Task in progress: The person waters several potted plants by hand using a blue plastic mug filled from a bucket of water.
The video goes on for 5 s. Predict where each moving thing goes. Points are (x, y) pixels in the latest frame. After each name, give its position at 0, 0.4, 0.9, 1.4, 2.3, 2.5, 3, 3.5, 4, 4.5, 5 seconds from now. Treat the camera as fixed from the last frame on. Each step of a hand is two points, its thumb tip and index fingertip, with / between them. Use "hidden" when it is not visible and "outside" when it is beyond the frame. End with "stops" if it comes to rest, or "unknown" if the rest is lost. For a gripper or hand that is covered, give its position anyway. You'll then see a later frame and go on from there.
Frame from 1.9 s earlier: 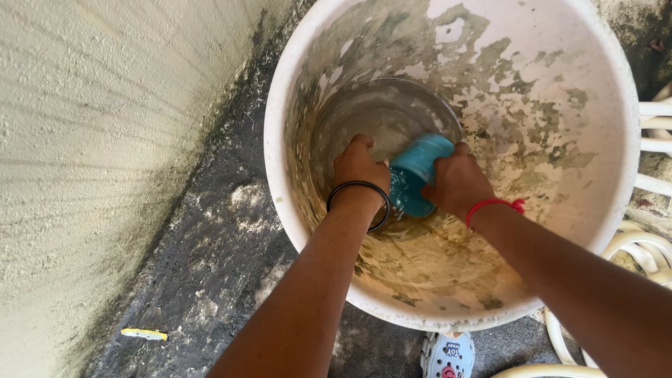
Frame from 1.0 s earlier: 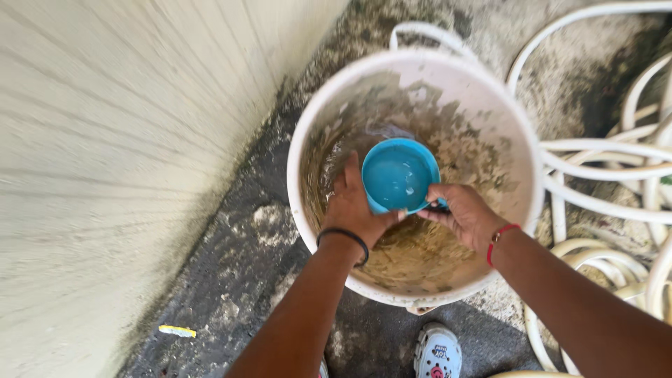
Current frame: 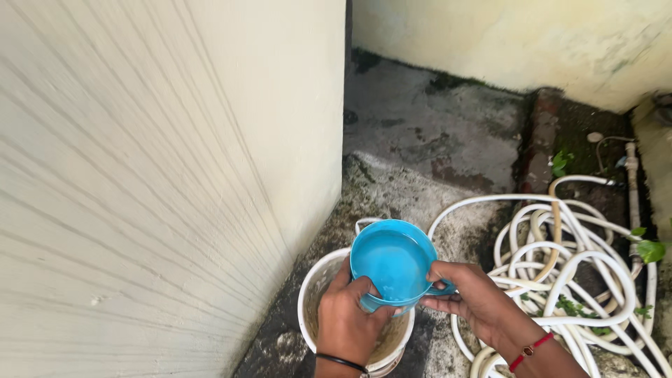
blue plastic mug: (393, 264) (456, 241) (573, 248) outside hidden hidden hidden hidden hidden hidden hidden
left hand: (394, 310)/(374, 295) (476, 301)/(440, 275) (613, 336)/(553, 284) outside unknown
right hand: (433, 271)/(436, 282) (514, 228)/(497, 257) outside/(623, 256) outside unknown

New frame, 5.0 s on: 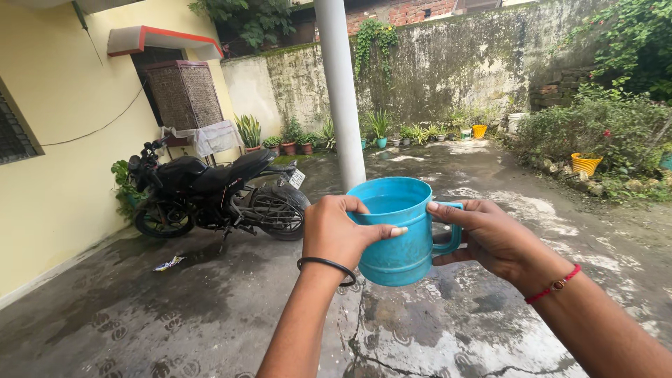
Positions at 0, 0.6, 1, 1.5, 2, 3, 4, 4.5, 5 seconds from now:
blue plastic mug: (392, 231) (368, 157) (350, 147) (337, 133) (336, 122) (317, 111) (308, 108) stops
left hand: (399, 234)/(362, 223) (370, 156)/(352, 154) (351, 145)/(337, 144) (337, 132)/(328, 131) (336, 121)/(328, 120) (317, 110)/(311, 110) (308, 107)/(303, 107) stops
right hand: (435, 206)/(424, 220) (391, 144)/(387, 153) (367, 136)/(365, 144) (350, 127)/(350, 133) (346, 117)/(346, 121) (324, 107)/(324, 109) (314, 104)/(314, 107) stops

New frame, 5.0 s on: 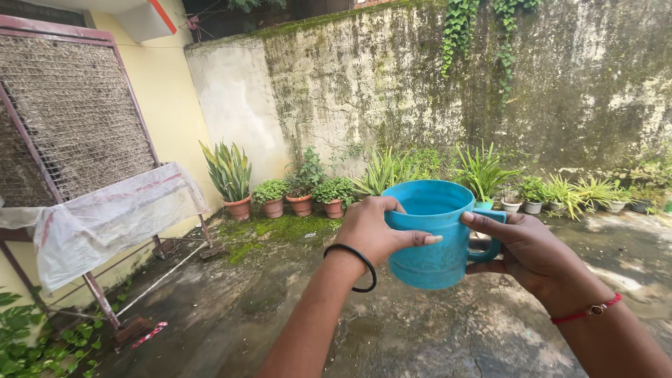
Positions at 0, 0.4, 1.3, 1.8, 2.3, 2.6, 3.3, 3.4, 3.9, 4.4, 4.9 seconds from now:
blue plastic mug: (427, 233) (403, 184) (372, 143) (377, 125) (370, 124) (363, 118) (356, 115) (355, 114) (346, 116) (337, 117) (335, 123)
left hand: (432, 247)/(397, 227) (401, 191)/(380, 173) (369, 143)/(358, 141) (376, 125)/(366, 125) (369, 123)/(361, 123) (361, 117)/(355, 117) (356, 114)/(349, 113) (355, 113)/(348, 113) (345, 115)/(339, 116) (335, 117)/(330, 117) (334, 123)/(328, 119)
right hand: (473, 216)/(463, 218) (430, 171)/(425, 178) (389, 135)/(388, 140) (390, 118)/(390, 122) (381, 117)/(380, 121) (373, 112)/(372, 116) (364, 112)/(364, 114) (364, 111)/(363, 113) (353, 114)/(353, 116) (343, 116)/(343, 118) (341, 123)/(341, 124)

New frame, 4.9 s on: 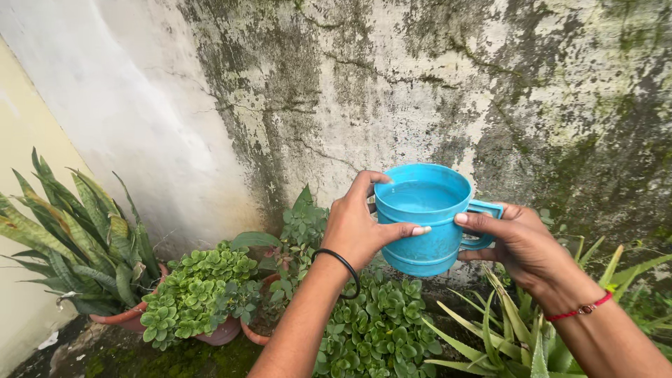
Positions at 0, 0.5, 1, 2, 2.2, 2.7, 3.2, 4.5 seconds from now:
blue plastic mug: (422, 218) (400, 219) (386, 253) (388, 314) (389, 318) (388, 324) stops
left hand: (421, 233)/(382, 184) (404, 252)/(368, 214) (391, 273)/(365, 239) (392, 325)/(373, 306) (393, 324)/(375, 309) (393, 327)/(372, 316) (392, 325)/(378, 315) (390, 318)/(381, 320)
right hand: (463, 218)/(457, 215) (430, 222)/(427, 218) (415, 259)/(410, 251) (411, 306)/(407, 305) (411, 307)/(408, 310) (406, 308)/(407, 314) stops

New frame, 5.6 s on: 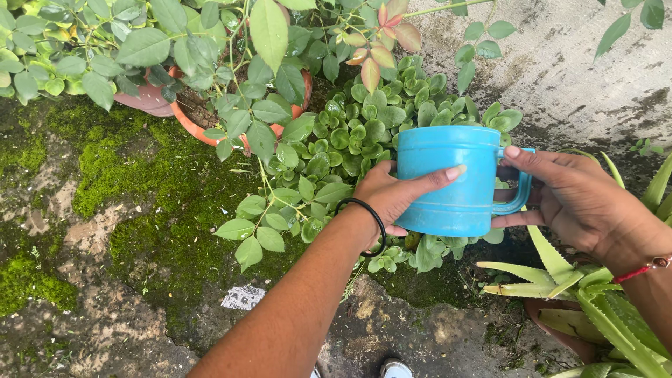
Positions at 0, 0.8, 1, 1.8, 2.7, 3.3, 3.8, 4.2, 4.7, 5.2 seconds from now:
blue plastic mug: (447, 182) (444, 169) (446, 166) (446, 163) (482, 98) hidden hidden hidden hidden hidden
left hand: (451, 177)/(408, 169) (441, 163)/(395, 173) (438, 158)/(406, 173) (433, 122)/(406, 173) (504, 38)/(420, 102) unknown
right hand: (514, 148)/(497, 165) (503, 154)/(491, 167) (504, 154)/(491, 165) (507, 156)/(494, 166) (583, 117)/(565, 102) unknown

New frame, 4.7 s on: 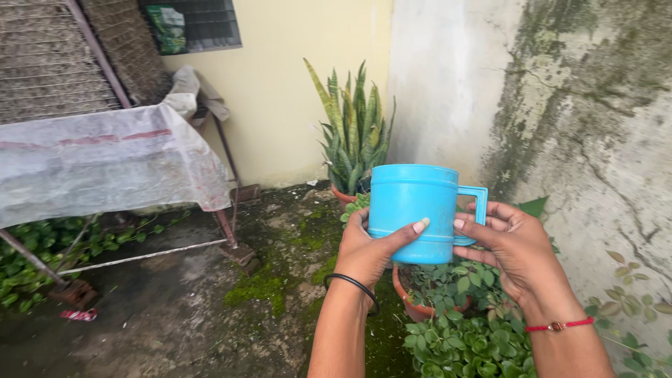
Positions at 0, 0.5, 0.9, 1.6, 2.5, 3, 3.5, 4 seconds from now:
blue plastic mug: (413, 213) (240, 241) outside outside hidden hidden hidden hidden
left hand: (421, 224)/(377, 210) (233, 263)/(207, 239) outside unknown
right hand: (460, 223)/(463, 210) (295, 239)/(303, 221) (57, 310)/(84, 276) outside unknown

